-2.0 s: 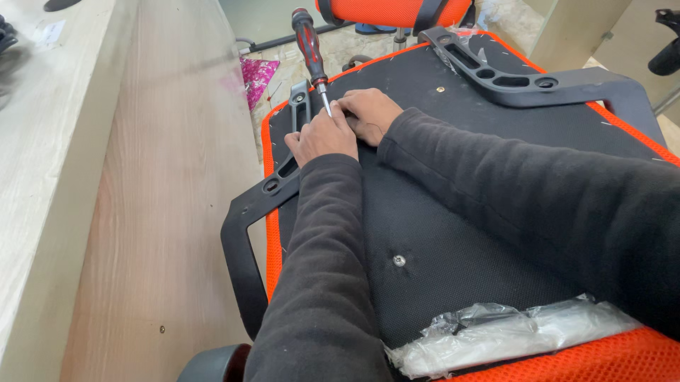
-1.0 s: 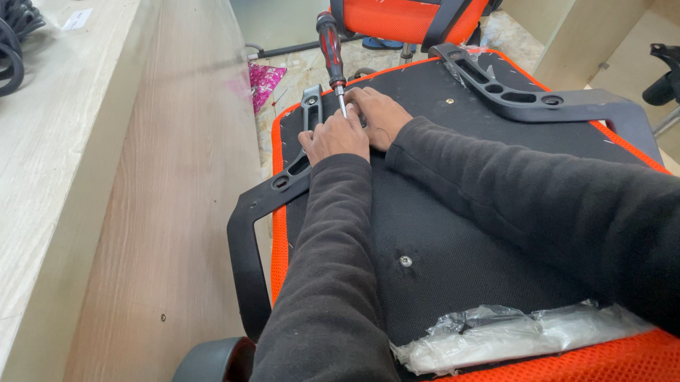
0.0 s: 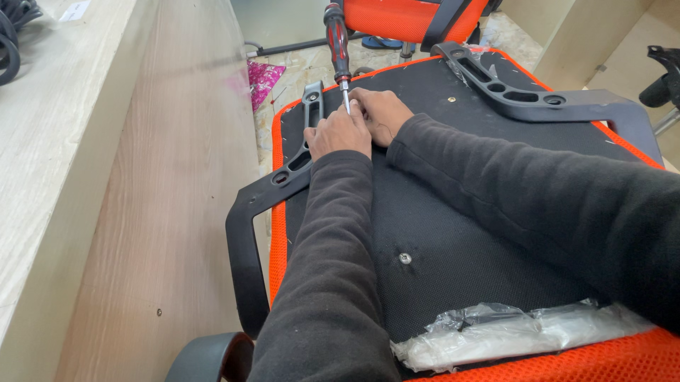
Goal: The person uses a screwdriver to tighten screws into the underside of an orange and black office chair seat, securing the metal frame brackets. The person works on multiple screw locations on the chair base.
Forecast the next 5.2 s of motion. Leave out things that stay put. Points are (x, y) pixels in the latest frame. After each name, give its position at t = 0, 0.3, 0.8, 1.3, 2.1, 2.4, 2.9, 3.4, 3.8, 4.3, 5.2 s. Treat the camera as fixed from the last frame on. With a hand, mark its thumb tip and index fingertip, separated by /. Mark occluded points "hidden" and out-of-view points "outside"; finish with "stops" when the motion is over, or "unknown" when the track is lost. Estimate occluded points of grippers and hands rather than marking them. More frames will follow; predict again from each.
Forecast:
right hand: (350, 118)/(348, 101) (346, 121)/(340, 105) (353, 116)/(351, 100) (352, 118)/(351, 100) (348, 122)/(346, 99) (355, 117)/(358, 111) (353, 123)/(350, 110) (358, 120)/(356, 101) (358, 116)/(357, 108) stops

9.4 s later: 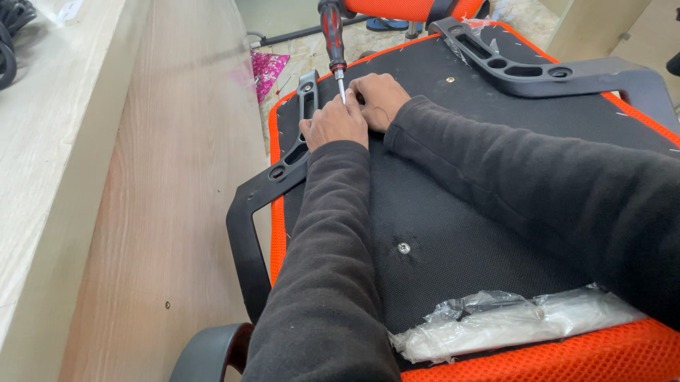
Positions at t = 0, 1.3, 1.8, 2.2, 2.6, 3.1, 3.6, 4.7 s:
red and black screwdriver: (335, 49) (330, 47) (331, 47) (329, 48) (331, 48) (331, 48) (329, 49) (315, 51)

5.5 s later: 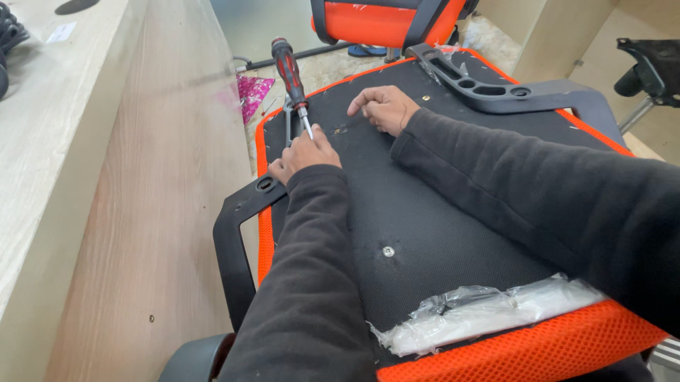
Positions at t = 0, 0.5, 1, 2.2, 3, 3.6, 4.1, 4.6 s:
red and black screwdriver: (294, 89) (243, 113) (233, 113) (203, 106) (283, 102) (379, 120) (376, 120) (342, 95)
orange and black chair seat with armrests: (436, 207) (414, 202) (416, 198) (410, 218) (407, 236) (408, 228) stops
left hand: (317, 128)/(316, 139) (258, 149)/(258, 161) (239, 147)/(229, 158) (212, 158)/(216, 171) (285, 152)/(276, 158) (361, 160)/(352, 164) (371, 154)/(366, 157) (352, 129)/(366, 148)
right hand: (369, 112)/(350, 114) (475, 92)/(495, 101) (527, 71)/(538, 85) (543, 55)/(548, 60) (535, 109)/(539, 115) (455, 121)/(458, 119) (418, 160)/(401, 151) (494, 111)/(489, 105)

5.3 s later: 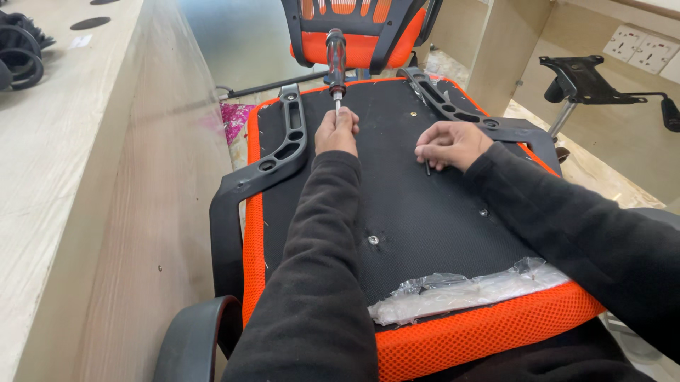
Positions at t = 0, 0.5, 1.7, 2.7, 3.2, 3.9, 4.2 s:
red and black screwdriver: (337, 74) (341, 86) (361, 90) (291, 62) (319, 81) (323, 78) (324, 74)
black bolt: (428, 167) (438, 233) stops
black bolt: hidden (355, 137) (398, 123) (358, 109) (340, 103) stops
left hand: (343, 107)/(356, 120) (346, 118)/(361, 120) (359, 129)/(367, 139) (300, 107)/(292, 109) (316, 119)/(312, 121) stops
right hand: (422, 149)/(421, 147) (391, 160)/(384, 149) (405, 108)/(399, 107) (332, 106)/(331, 98) (339, 108)/(337, 98) (331, 115)/(343, 106) (334, 113)/(343, 107)

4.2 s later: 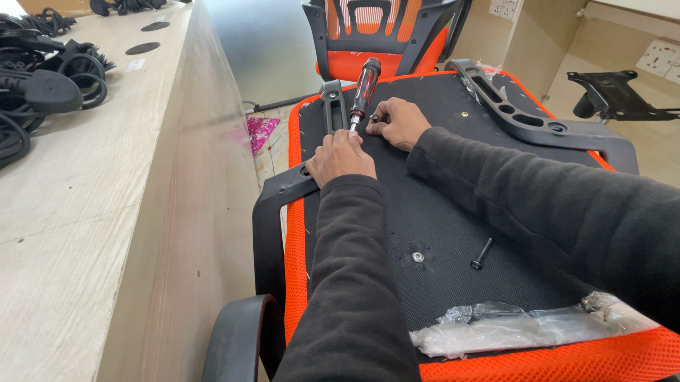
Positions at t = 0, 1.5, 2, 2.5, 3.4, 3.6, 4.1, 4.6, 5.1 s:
red and black screwdriver: (363, 95) (362, 99) (362, 97) (363, 98) (361, 96) (361, 92) (364, 92) (378, 63) (412, 49)
left hand: (353, 135)/(355, 140) (353, 132)/(354, 139) (351, 133)/(354, 139) (353, 133)/(355, 139) (351, 133)/(352, 138) (351, 132)/(353, 138) (352, 130)/(354, 138) (378, 112)/(370, 104) (382, 132)/(371, 113)
right hand: (370, 132)/(378, 126) (375, 128)/(374, 126) (366, 132)/(377, 120) (369, 131)/(377, 127) (366, 133)/(379, 126) (366, 132)/(380, 126) (371, 118)/(372, 117) (382, 98)/(372, 103) (398, 79)/(399, 77)

